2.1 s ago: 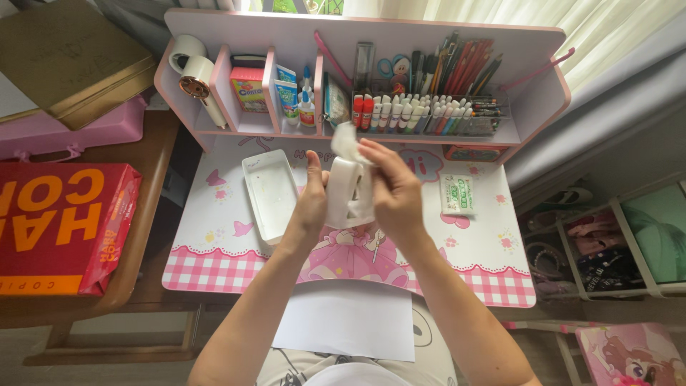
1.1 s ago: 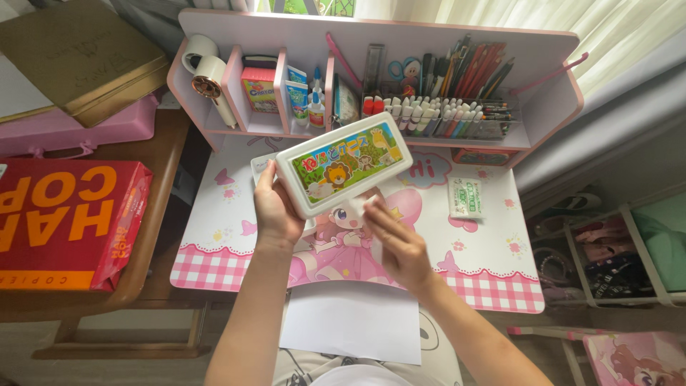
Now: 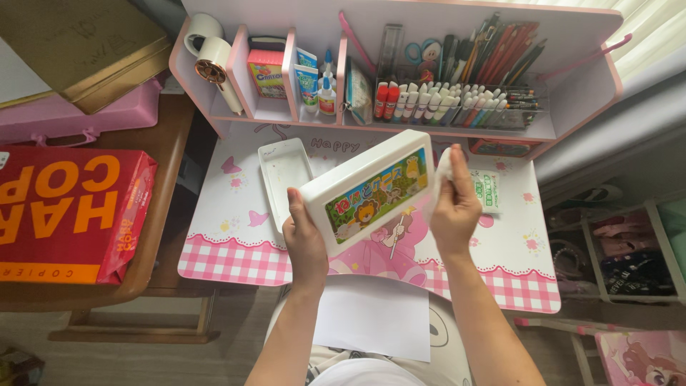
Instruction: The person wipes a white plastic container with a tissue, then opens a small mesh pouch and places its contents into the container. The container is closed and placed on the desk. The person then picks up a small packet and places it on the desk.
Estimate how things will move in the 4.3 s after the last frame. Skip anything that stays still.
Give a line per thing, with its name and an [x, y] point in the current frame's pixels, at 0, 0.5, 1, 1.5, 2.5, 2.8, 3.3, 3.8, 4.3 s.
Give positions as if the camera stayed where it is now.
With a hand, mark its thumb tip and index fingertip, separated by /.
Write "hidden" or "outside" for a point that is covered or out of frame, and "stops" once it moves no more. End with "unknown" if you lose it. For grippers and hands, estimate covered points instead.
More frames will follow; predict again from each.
white plastic lid with cartoon label: [367, 192] [354, 164] [356, 174] [346, 176] stops
white tissue: [443, 175] [437, 193] [427, 214] [424, 220] stops
mesh pouch with teal zipper: [358, 93] [358, 93] [358, 93] [358, 93] [347, 151] [343, 190] [346, 219] [321, 218] [329, 209]
left hand: [290, 197]/[332, 205] [390, 210]/[367, 210] [390, 225]/[378, 220] [373, 120]/[361, 123] [333, 153]/[329, 143] [326, 171]/[328, 164] [324, 193]/[333, 191] [276, 198]/[293, 191] [291, 200]/[288, 184]
right hand: [444, 181]/[455, 151] [439, 199]/[449, 177] [395, 218]/[400, 197] [397, 216]/[401, 195] [398, 215]/[399, 196] [387, 187]/[383, 175] [351, 191]/[343, 182] [376, 204]/[367, 201] [378, 212]/[374, 212]

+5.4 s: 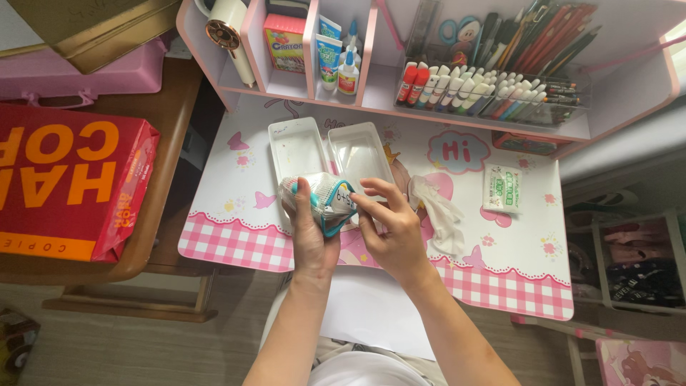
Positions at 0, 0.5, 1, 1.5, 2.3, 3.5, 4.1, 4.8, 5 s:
mesh pouch with teal zipper: [322, 202] [320, 206] [325, 205] [313, 205] [303, 201] [245, 208] [268, 207] [270, 206] [260, 204]
small card with blue letter: hidden hidden hidden hidden [331, 215] [289, 203] stops
left hand: [297, 184]/[313, 176] [301, 187]/[306, 184] [311, 187]/[302, 189] [296, 186]/[290, 188] [281, 182]/[269, 185] [200, 195]/[231, 183] [229, 186]/[256, 178] [229, 186]/[253, 179] [216, 187]/[244, 178]
right hand: [360, 211]/[350, 197] [357, 211]/[346, 200] [355, 218]/[344, 208] [343, 217]/[337, 211] [348, 217]/[343, 215] [315, 164]/[305, 160] [285, 208]/[275, 196] [300, 215]/[302, 211] [306, 213]/[309, 210]

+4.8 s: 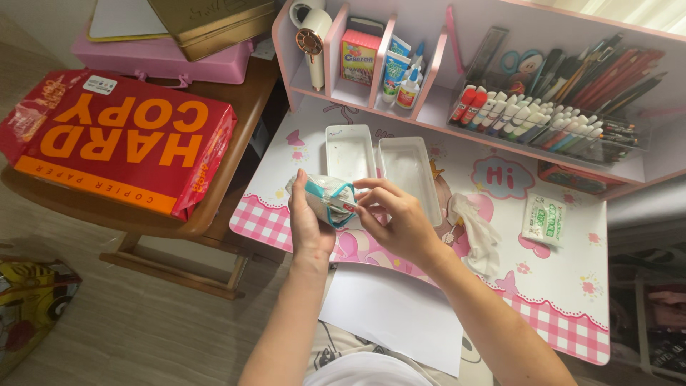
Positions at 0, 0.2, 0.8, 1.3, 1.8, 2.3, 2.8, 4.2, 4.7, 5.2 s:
mesh pouch with teal zipper: [327, 199] [318, 196] [296, 195] [297, 190] [303, 189] [290, 189] [301, 189] [334, 182] [358, 150] [332, 117]
small cards with red print: [345, 204] [344, 200] [382, 170] [375, 170] [351, 184] stops
math flashcards on a yellow ring: hidden hidden [322, 196] [322, 196] [322, 196] [351, 155] [336, 167] stops
stack of small picture cards: hidden hidden hidden hidden hidden [297, 186] [297, 186] hidden hidden [371, 166]
left hand: [296, 174]/[314, 173] [284, 173]/[305, 171] [262, 176]/[293, 173] [268, 178]/[297, 168] [269, 174]/[302, 169] [248, 180]/[275, 171] [257, 178]/[291, 167] [329, 167]/[304, 164] [384, 155]/[343, 131] [358, 118]/[322, 92]
right hand: [358, 209]/[360, 206] [363, 208]/[365, 207] [400, 169]/[399, 172] [392, 165]/[390, 166] [362, 174]/[355, 165] [371, 142]/[368, 146] [338, 170]/[335, 161] [337, 199]/[337, 171] [359, 179]/[365, 157] [362, 171]/[361, 161]

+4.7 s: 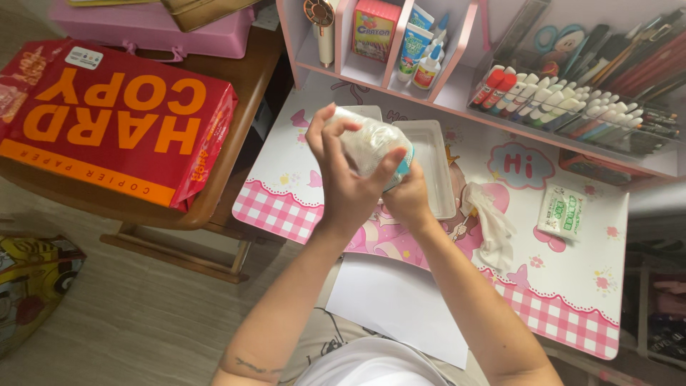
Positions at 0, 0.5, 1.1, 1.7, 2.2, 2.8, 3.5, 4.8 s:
mesh pouch with teal zipper: [372, 146] [343, 106] [302, 128] [303, 147] [307, 145] [315, 161] [305, 164] [289, 167]
stack of small picture cards: hidden [383, 157] [359, 182] [361, 190] stops
second set of math flashcards: hidden hidden hidden [310, 147] [310, 147] [320, 156] [333, 167] [355, 162]
left hand: [402, 153]/[355, 123] [372, 109]/[332, 77] [283, 107]/[282, 106] [264, 121]/[296, 119] [267, 118]/[301, 117] [270, 146]/[302, 131] [256, 155]/[281, 137] [243, 160]/[264, 144]
right hand: [370, 172]/[377, 148] [372, 162]/[372, 151] [374, 177]/[372, 164] [357, 165]/[341, 150] [362, 167]/[350, 152] [335, 160]/[331, 147] [353, 155]/[346, 150] [360, 163]/[367, 154]

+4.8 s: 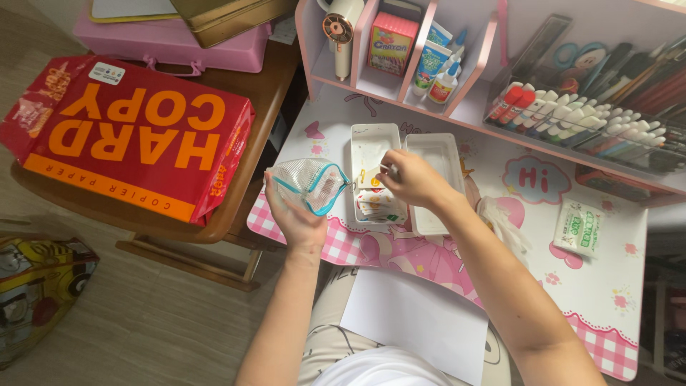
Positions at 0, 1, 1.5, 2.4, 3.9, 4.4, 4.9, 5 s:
mesh pouch with teal zipper: [309, 184] [319, 185] [319, 186] [327, 184] [410, 202] [465, 223] [493, 228] [493, 228]
left hand: [266, 178]/[284, 160] [276, 175]/[293, 161] [278, 176]/[296, 162] [288, 171]/[305, 160] [428, 190]/[406, 164] [481, 193]/[471, 194] [452, 187]/[441, 195] [451, 187]/[443, 195]
right hand: [378, 179]/[385, 170] [384, 233]/[378, 195] [387, 202]/[378, 188] [393, 224]/[386, 217] [434, 198]/[437, 183] [474, 211]/[480, 201] [548, 220]/[548, 212] [549, 218]/[544, 210]

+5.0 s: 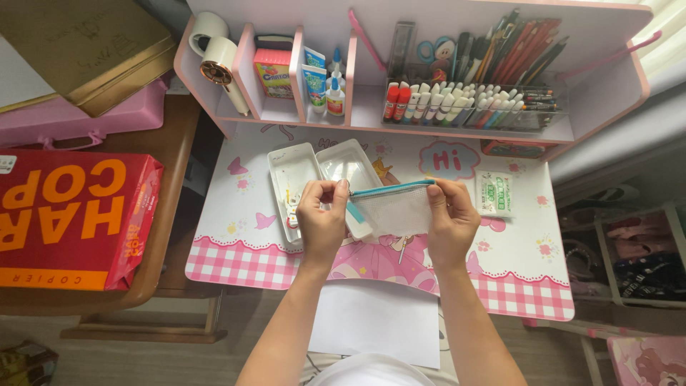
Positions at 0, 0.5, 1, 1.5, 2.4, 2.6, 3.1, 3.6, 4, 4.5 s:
mesh pouch with teal zipper: [390, 209] [388, 202] [375, 210] [358, 198] [289, 150] [293, 155] [292, 161] [290, 161] [287, 158] [288, 164]
left hand: [344, 183]/[342, 192] [381, 202]/[375, 199] [366, 205]/[367, 205] [337, 202]/[341, 196] [271, 152]/[269, 130] [288, 171]/[283, 144] [309, 192]/[295, 168] [309, 187]/[294, 167] [305, 180]/[294, 163] [278, 180]/[285, 169]
right hand: [431, 187]/[428, 182] [426, 193]/[410, 197] [409, 190]/[400, 202] [387, 182]/[387, 184] [310, 158]/[303, 153] [310, 162]/[304, 158] [309, 174]/[300, 164] [309, 168]/[300, 143] [307, 168]/[300, 149] [307, 173]/[302, 156]

